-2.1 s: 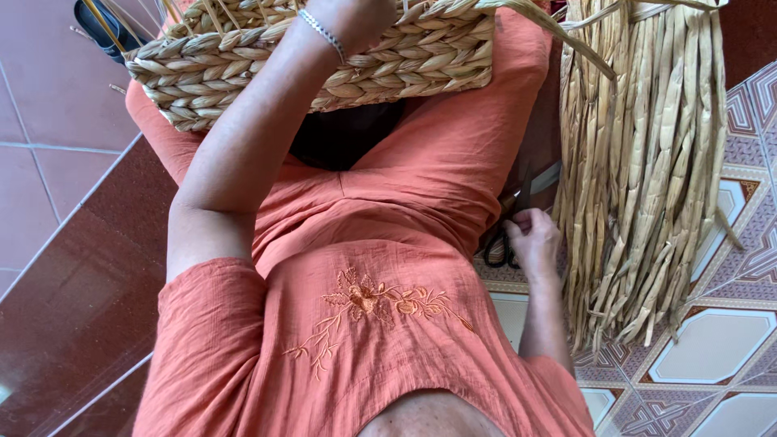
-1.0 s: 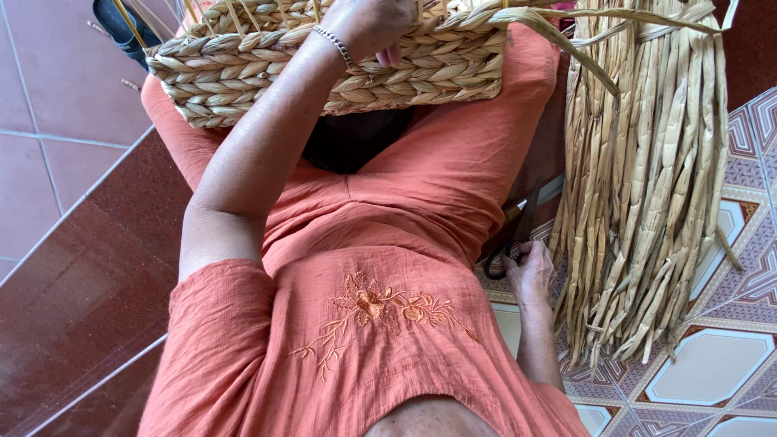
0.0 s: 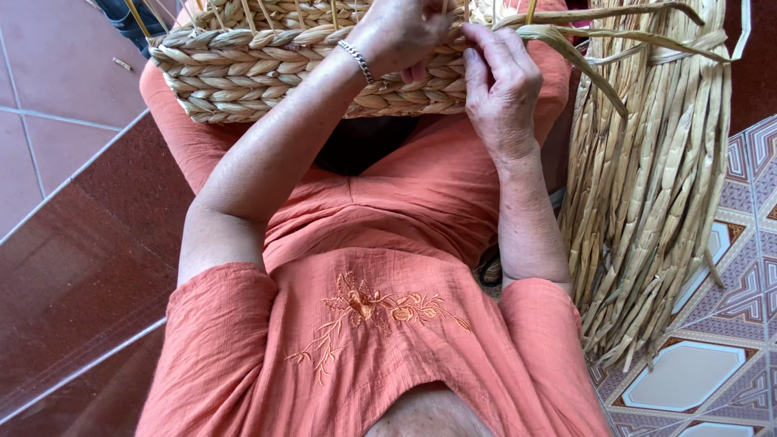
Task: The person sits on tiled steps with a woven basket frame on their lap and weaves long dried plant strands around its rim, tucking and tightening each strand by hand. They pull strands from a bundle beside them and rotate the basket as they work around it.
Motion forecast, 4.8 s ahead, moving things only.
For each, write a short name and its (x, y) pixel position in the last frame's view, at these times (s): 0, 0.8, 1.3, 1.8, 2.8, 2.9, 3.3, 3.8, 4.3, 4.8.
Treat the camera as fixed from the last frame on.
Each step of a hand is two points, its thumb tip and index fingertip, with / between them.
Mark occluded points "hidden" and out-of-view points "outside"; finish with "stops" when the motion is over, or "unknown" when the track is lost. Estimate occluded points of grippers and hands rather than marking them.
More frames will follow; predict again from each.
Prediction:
woven basket with yellow frame: (334, 51) (331, 47) (335, 56) (338, 51) (341, 51) (340, 49) (339, 33) outside outside outside
left hand: (445, 12)/(451, 24) (461, 2)/(452, 21) (468, 14)/(460, 17) (446, 17)/outside (526, 8)/(522, 39) (546, 2)/(524, 32) outside outside outside outside
right hand: (470, 46)/(467, 29) (465, 21)/(474, 38) (479, 40)/(498, 61) (584, 23)/(589, 13) unknown

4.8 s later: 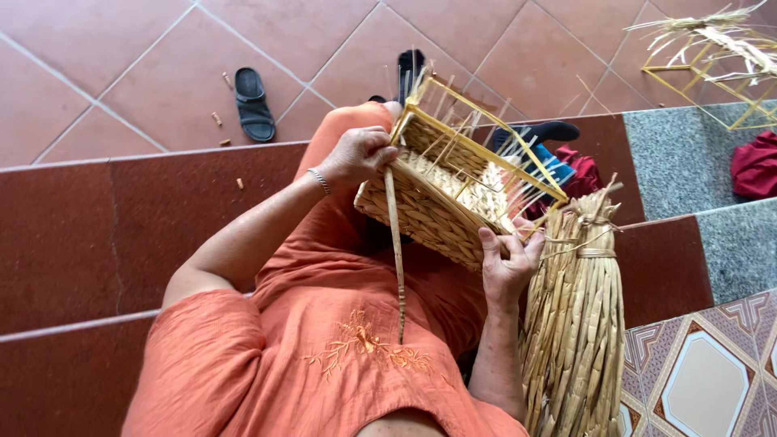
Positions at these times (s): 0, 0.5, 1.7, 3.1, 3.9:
woven basket with yellow frame: (455, 180) (467, 192) (485, 200) (471, 197) (478, 205)
left hand: (396, 154)/(391, 152) (407, 160)/(403, 136) (430, 165)/(432, 156) (430, 190)/(429, 180) (427, 170)/(436, 159)
right hand: (481, 232)/(494, 244) (519, 232)/(537, 244) (430, 211)/(433, 204) (447, 196)/(465, 197) (421, 225)/(426, 218)

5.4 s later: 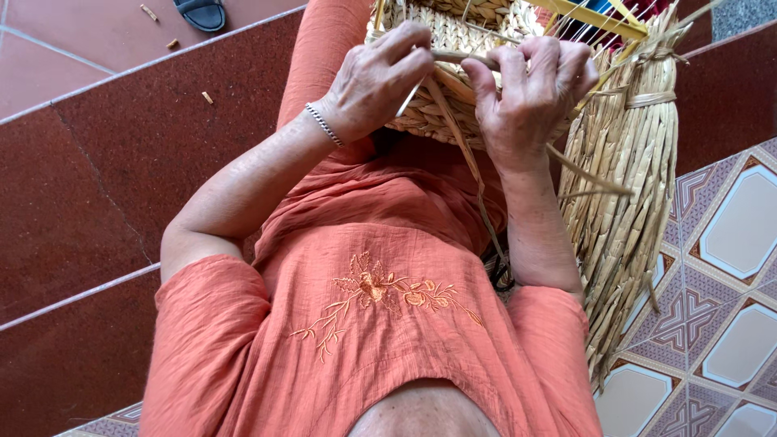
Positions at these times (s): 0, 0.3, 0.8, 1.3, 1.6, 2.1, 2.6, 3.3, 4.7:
woven basket with yellow frame: (474, 58) (476, 66) (468, 118) (458, 101) (463, 112) (496, 104) (488, 91) (495, 91) (498, 77)
long dried plant strand: hidden hidden hidden (570, 193) (570, 202) (558, 148) (534, 120) (538, 154) (549, 106)
left hand: (429, 62)/(424, 60) (423, 54)/(418, 54) (393, 74)/(404, 61) (379, 68)/(386, 61) (394, 75)/(397, 67) (428, 83)/(430, 77) (429, 109)/(427, 104) (442, 63)/(455, 27) (463, 68)/(453, 60)
right hand: (467, 66)/(498, 56) (459, 83)/(488, 90) (571, 138)/(565, 141) (560, 150)/(556, 154) (574, 199)/(577, 187) (561, 151)/(564, 148) (451, 90)/(476, 95) (446, 143)/(487, 126) (464, 127)/(467, 98)

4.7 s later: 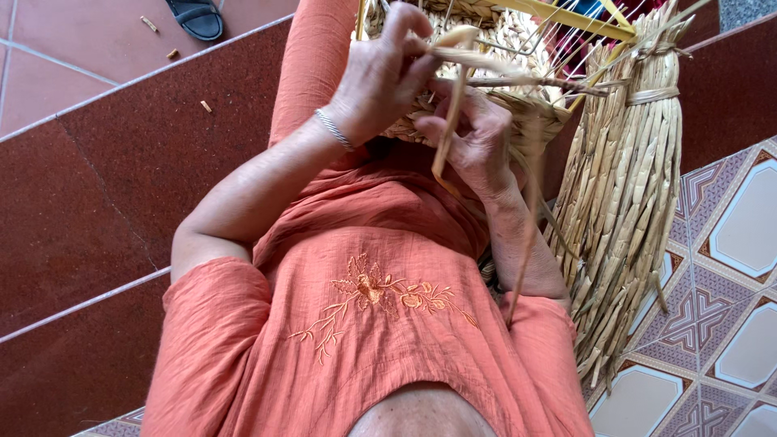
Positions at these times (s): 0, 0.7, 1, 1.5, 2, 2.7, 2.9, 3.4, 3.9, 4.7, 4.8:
woven basket with yellow frame: (471, 61) (461, 71) (461, 71) (463, 76) (448, 76) (463, 32) (459, 19) outside (422, 9) outside outside
long dried plant strand: (528, 91) (582, 96) (574, 105) (540, 156) (532, 151) (625, 139) outside outside outside outside outside
left hand: (435, 52)/(423, 44) (448, 70)/(448, 61) (422, 94)/(425, 90) (440, 59)/(432, 51) (429, 63)/(430, 28) (428, 98)/(455, 60) (452, 51)/(456, 27) (457, 2)/outside (445, 43)/(444, 12) (435, 56)/(452, 18) (418, 53)/(432, 26)
right hand: (434, 116)/(440, 84) (497, 82)/(514, 47) (465, 86)/(499, 70) (476, 121)/(494, 116) (586, 186)/(599, 173) (522, 113)/(514, 93) (516, 91)/(511, 87) (479, 15)/(484, 3) (472, 12)/(471, 10) (479, 1)/outside (490, 1)/outside

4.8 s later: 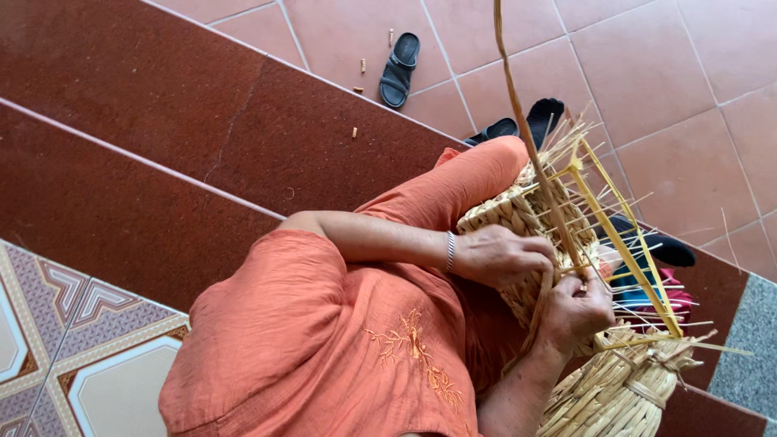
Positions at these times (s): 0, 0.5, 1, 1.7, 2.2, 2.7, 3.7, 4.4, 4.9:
woven basket with yellow frame: (546, 240) (562, 266) (549, 307) (540, 298) (532, 297) (528, 298) (517, 295) (508, 300) (527, 310)
long dried plant strand: (528, 136) (541, 206) (540, 271) (495, 305) (495, 277) (529, 278) hidden hidden hidden
left hand: (521, 266)/(544, 263) (521, 227)/(530, 209) (519, 265)/(531, 258) (511, 314)/(542, 297) (530, 285)/(532, 285) (504, 218)/(499, 210) (507, 213)/(492, 214) (495, 211)/(479, 214) (513, 246)/(525, 244)
right hand: (582, 279)/(588, 265) (577, 295)/(578, 295) (572, 329)/(568, 334) (550, 322)/(554, 320) (560, 355)/(565, 358) (575, 380)/(553, 364) (586, 415)/(567, 399) outside/(517, 422) (490, 349)/(511, 357)

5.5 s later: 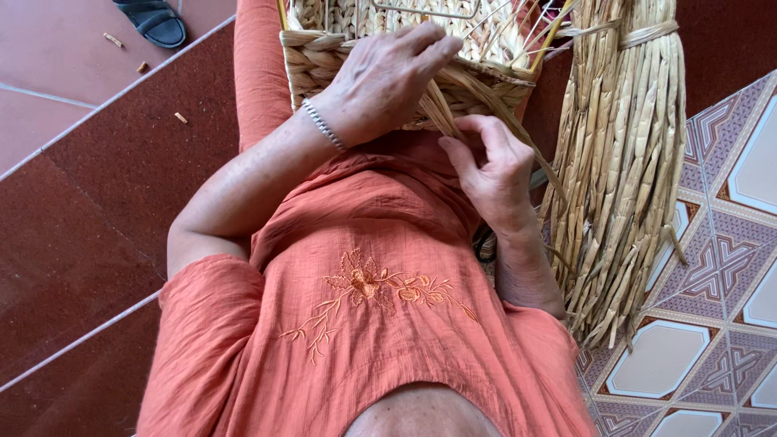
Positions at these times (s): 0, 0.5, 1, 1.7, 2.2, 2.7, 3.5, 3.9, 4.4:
woven basket with yellow frame: (413, 55) (412, 49) (419, 44) (411, 46) (412, 49) (410, 55) (398, 122) (396, 108) hidden
black-handled scissors: (499, 233) (499, 233) (499, 233) (499, 233) (499, 233) (499, 233) (499, 233) (499, 236) (517, 334)
left hand: (428, 73)/(454, 45) (433, 72)/(437, 47) (435, 43)/(429, 19) (447, 67)/(446, 53) (431, 78)/(419, 70) (442, 47)/(433, 30) (433, 131)/(451, 127) (389, 111)/(398, 105) unknown
right hand: (446, 135)/(461, 123) (442, 126)/(452, 110) (486, 54)/(485, 40) (549, 70)/(594, 18) (466, 61)/(485, 55) (475, 71)/(491, 78) (514, 248)/(516, 249) (478, 257)/(497, 258) (518, 345)/(524, 327)

